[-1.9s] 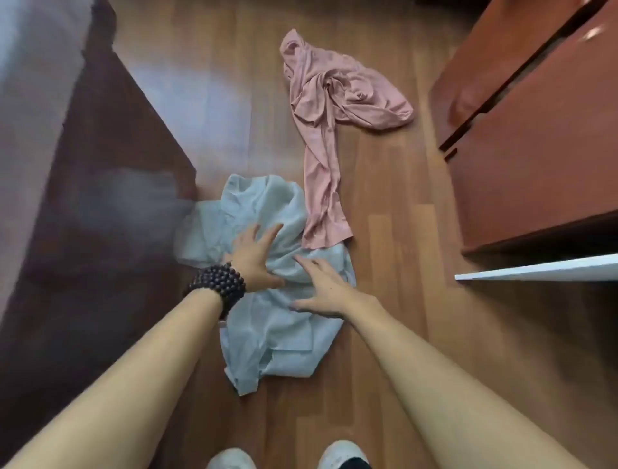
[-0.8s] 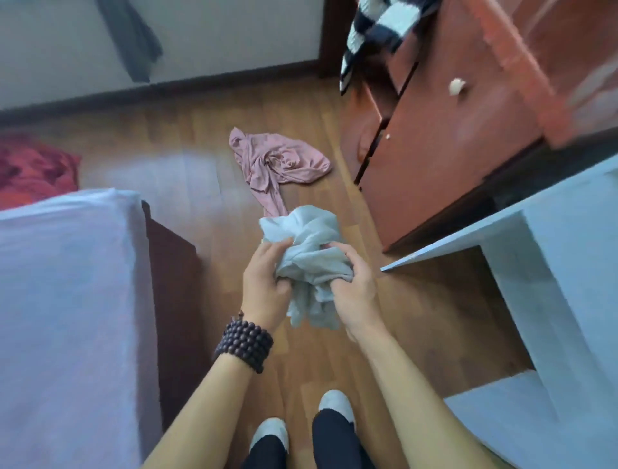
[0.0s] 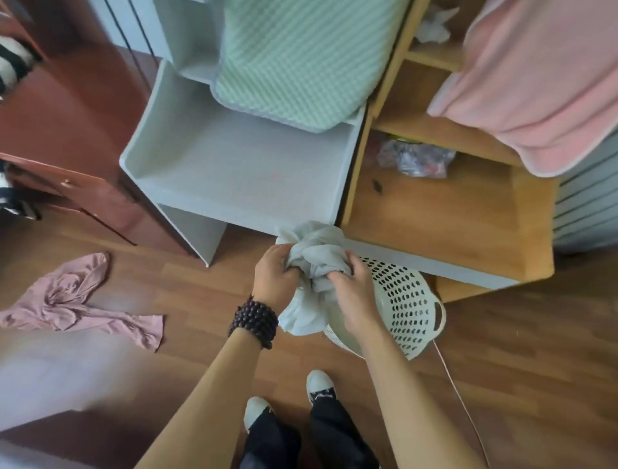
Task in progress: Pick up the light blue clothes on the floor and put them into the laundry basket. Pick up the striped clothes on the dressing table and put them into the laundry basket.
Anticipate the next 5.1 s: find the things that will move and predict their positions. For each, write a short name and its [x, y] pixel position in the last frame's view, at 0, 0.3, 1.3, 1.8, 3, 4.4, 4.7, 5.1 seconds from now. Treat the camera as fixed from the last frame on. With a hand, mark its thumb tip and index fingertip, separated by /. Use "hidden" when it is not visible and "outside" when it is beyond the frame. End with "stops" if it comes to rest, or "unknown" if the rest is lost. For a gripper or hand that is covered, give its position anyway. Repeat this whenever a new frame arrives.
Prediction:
light blue garment: [313, 271] [362, 301] [353, 312] stops
black and white striped sweater: [12, 66] [12, 66] [12, 66] [12, 66] [12, 66] [34, 132] [14, 119] outside
left hand: [291, 272]/[306, 262] [371, 285]/[383, 278] [331, 193]/[329, 163] outside outside outside outside outside
right hand: [327, 277]/[321, 257] [403, 292]/[399, 275] [371, 190]/[364, 161] outside outside outside outside outside

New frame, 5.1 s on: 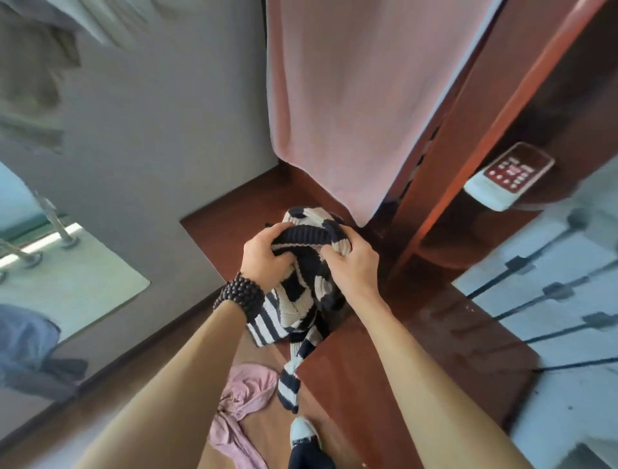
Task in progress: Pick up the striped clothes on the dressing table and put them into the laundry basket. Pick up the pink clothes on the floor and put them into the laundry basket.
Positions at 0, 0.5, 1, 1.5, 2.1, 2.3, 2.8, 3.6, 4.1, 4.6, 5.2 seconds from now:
black and white striped sweater: [303, 276] [455, 372] outside outside outside outside stops
pink long-sleeved garment: [241, 406] [241, 406] [241, 406] [241, 406] [241, 406] [241, 406] [241, 406] [241, 406] [241, 406] [241, 406] [224, 406]

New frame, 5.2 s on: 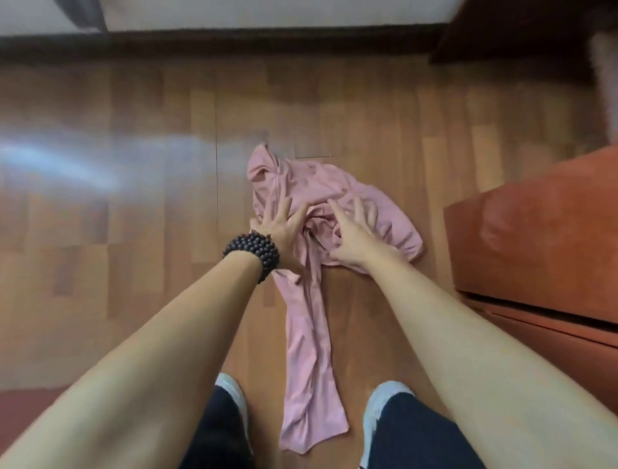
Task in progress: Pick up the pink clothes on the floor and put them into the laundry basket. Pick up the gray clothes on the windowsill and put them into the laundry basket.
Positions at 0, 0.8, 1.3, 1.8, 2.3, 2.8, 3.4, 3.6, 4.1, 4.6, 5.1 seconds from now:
pink long-sleeved garment: [317, 232] [338, 248] hidden hidden hidden hidden hidden hidden hidden hidden hidden
left hand: [303, 274]/[305, 201] [319, 218]/[336, 180] unknown
right hand: [326, 254]/[331, 198] [368, 243]/[360, 210] unknown

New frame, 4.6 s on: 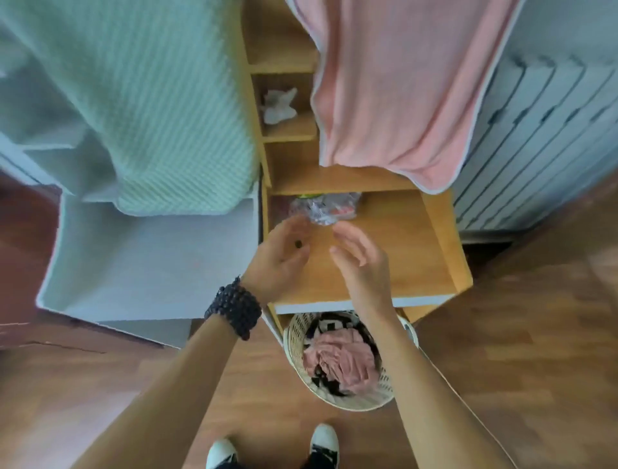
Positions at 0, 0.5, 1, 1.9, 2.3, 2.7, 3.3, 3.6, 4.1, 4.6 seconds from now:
left hand: [306, 248]/[305, 218] outside unknown
right hand: [331, 249]/[330, 226] outside unknown

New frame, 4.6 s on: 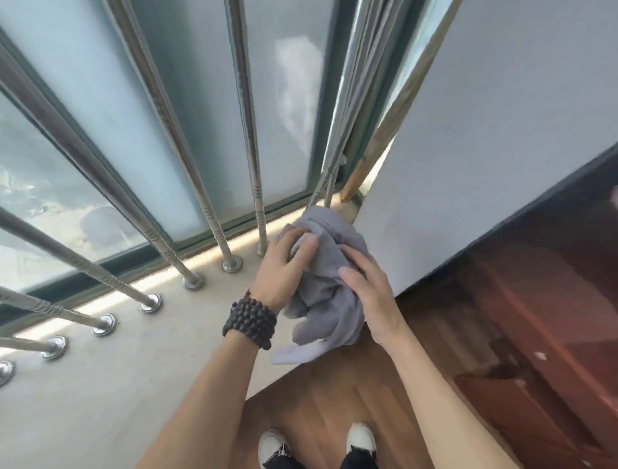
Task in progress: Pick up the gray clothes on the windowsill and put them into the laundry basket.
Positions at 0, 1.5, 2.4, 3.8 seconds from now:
gray garment: [325, 280] hidden hidden outside

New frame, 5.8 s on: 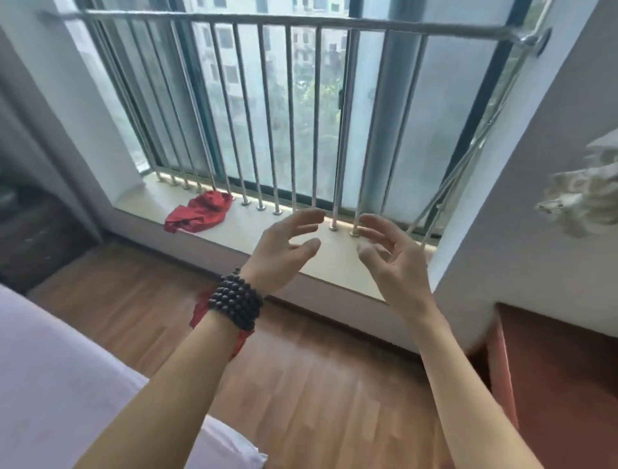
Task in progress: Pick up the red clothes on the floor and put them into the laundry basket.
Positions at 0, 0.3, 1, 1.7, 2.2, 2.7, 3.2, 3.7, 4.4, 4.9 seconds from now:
red garment: [208, 317] [208, 317] [208, 317] [208, 317] [215, 325] [209, 308] [204, 207] [243, 154] [428, 209] outside
left hand: [320, 239]/[326, 210] [258, 208]/[259, 185] [174, 173]/[173, 157] [194, 283]/[188, 275] [221, 348]/[211, 329] [202, 311]/[203, 304] [199, 202]/[199, 200] [243, 145]/[244, 137] [443, 187]/[461, 172] outside
right hand: [358, 243]/[360, 215] [285, 206]/[283, 185] [199, 168]/[192, 155] [196, 269]/[192, 262] [222, 337]/[213, 322] [211, 301]/[207, 300] [203, 198]/[203, 199] [247, 140]/[246, 137] [462, 188]/[467, 181] outside

